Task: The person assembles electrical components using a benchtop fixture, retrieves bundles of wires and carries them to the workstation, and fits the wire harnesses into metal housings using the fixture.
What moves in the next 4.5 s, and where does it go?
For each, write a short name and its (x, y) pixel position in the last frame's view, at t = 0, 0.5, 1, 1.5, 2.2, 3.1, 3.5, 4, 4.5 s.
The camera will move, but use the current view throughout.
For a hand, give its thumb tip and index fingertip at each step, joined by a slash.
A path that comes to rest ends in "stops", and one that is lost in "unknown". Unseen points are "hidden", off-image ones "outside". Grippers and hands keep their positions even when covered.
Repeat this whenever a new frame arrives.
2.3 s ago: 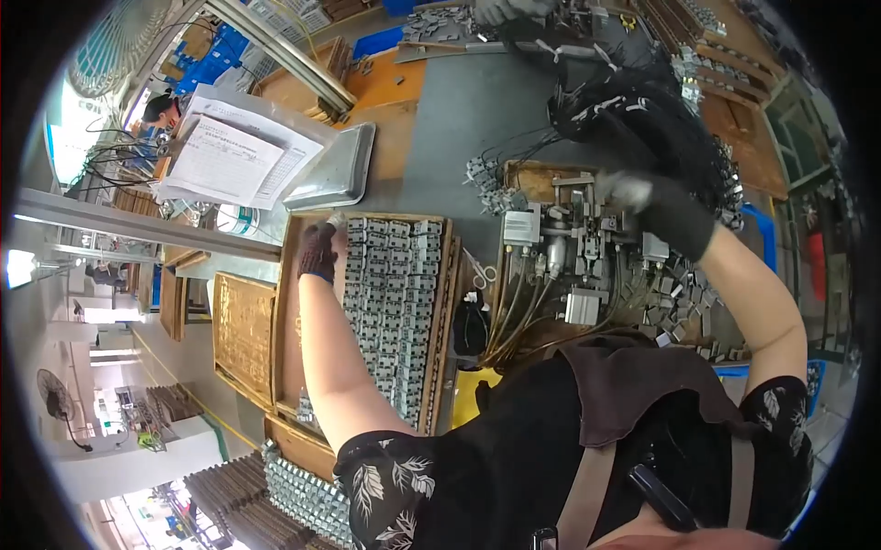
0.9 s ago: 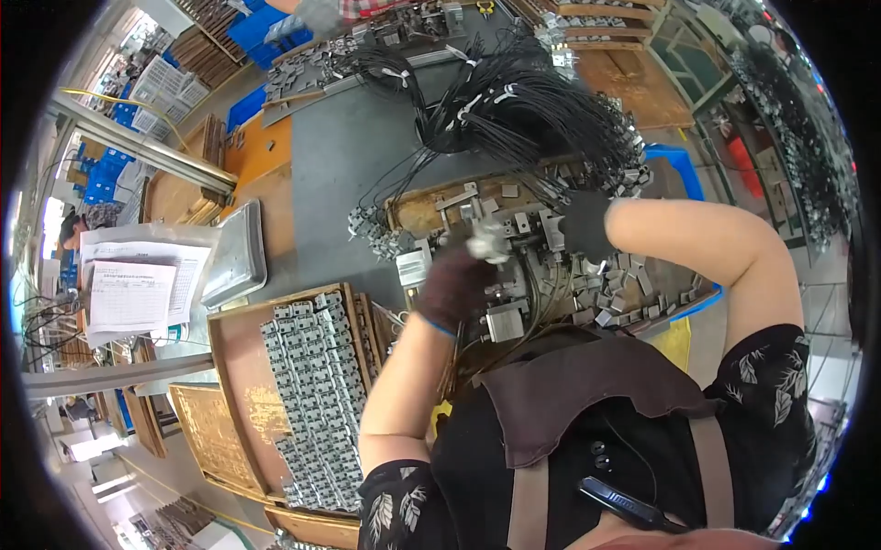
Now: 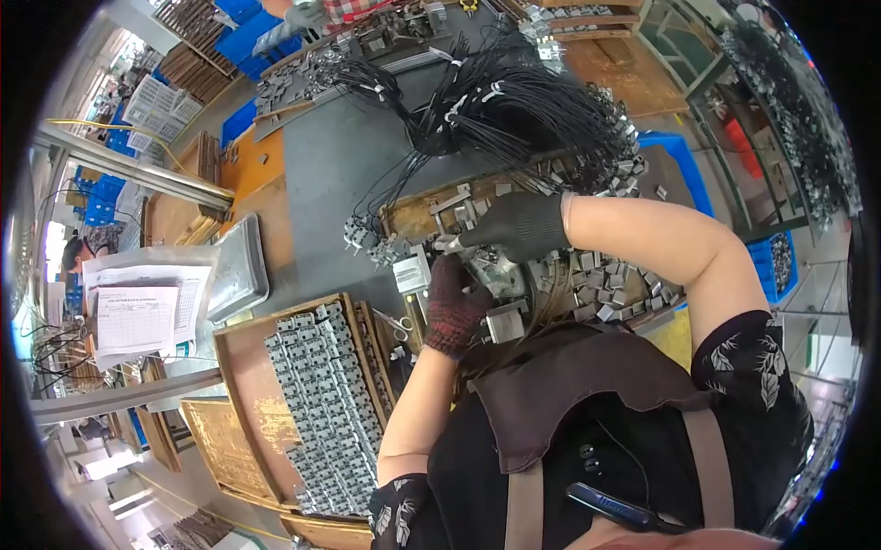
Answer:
left hand: (494, 290)/(473, 258) (473, 287)/(460, 252) (467, 263)/(460, 242) (497, 277)/(488, 262) (482, 265)/(468, 244) (480, 299)/(467, 277) (275, 335)/(265, 326) (270, 345)/(271, 345) (268, 351)/(250, 325)
right hand: (506, 253)/(465, 245) (491, 240)/(448, 243) (479, 248)/(445, 234) (515, 269)/(499, 262) (502, 252)/(480, 241) (572, 219)/(559, 188) (579, 186)/(566, 167) (569, 108)/(573, 97) (448, 206)/(454, 192)

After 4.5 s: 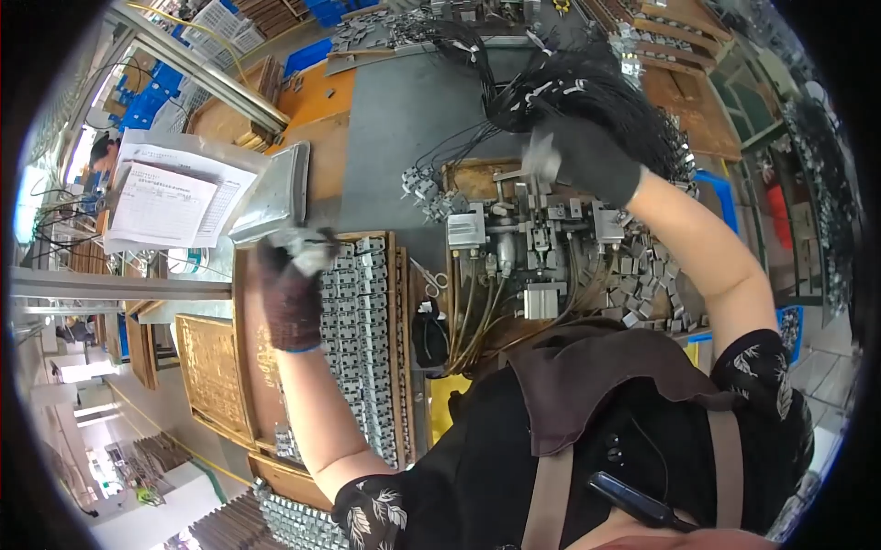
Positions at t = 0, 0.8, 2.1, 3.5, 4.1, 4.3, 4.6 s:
gray metal housing: (311, 253) (560, 227) (535, 235) (535, 234) hidden hidden hidden
black wire harness with connector: (540, 159) hidden (506, 202) hidden hidden hidden hidden
left hand: (317, 255)/(303, 225) (565, 233)/(562, 213) (528, 248)/(518, 218) (531, 238)/(519, 220) (533, 264)/(514, 246) (515, 269)/(508, 257) (521, 274)/(515, 262)
right hand: (540, 163)/(544, 154) (638, 251)/(628, 241) (547, 219)/(511, 200) (559, 236)/(549, 221) (634, 199)/(633, 192) (639, 192)/(633, 184) (661, 164)/(659, 159)

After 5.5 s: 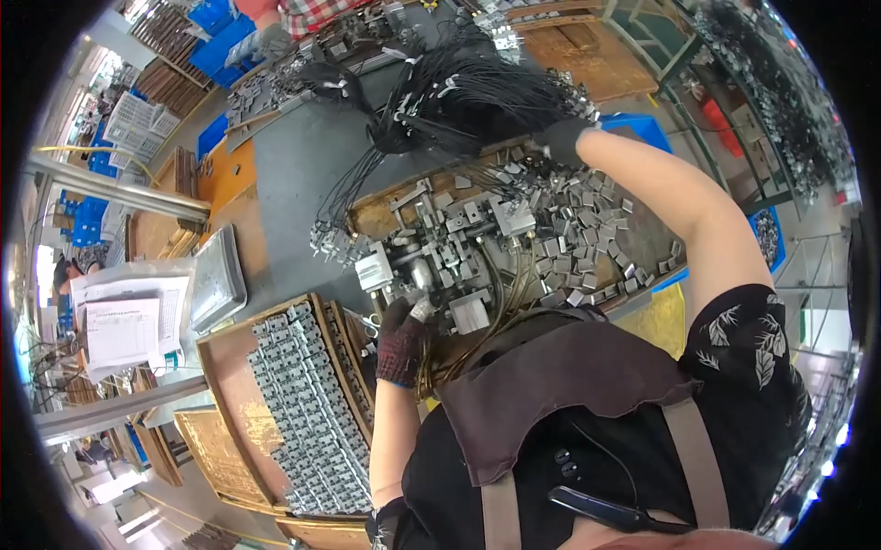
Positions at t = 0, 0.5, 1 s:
left hand: (425, 305)/(427, 294) (229, 355)/(220, 354) (239, 361)/(237, 357)
right hand: (550, 156)/(535, 145) (542, 143)/(533, 141) (428, 237)/(419, 225)

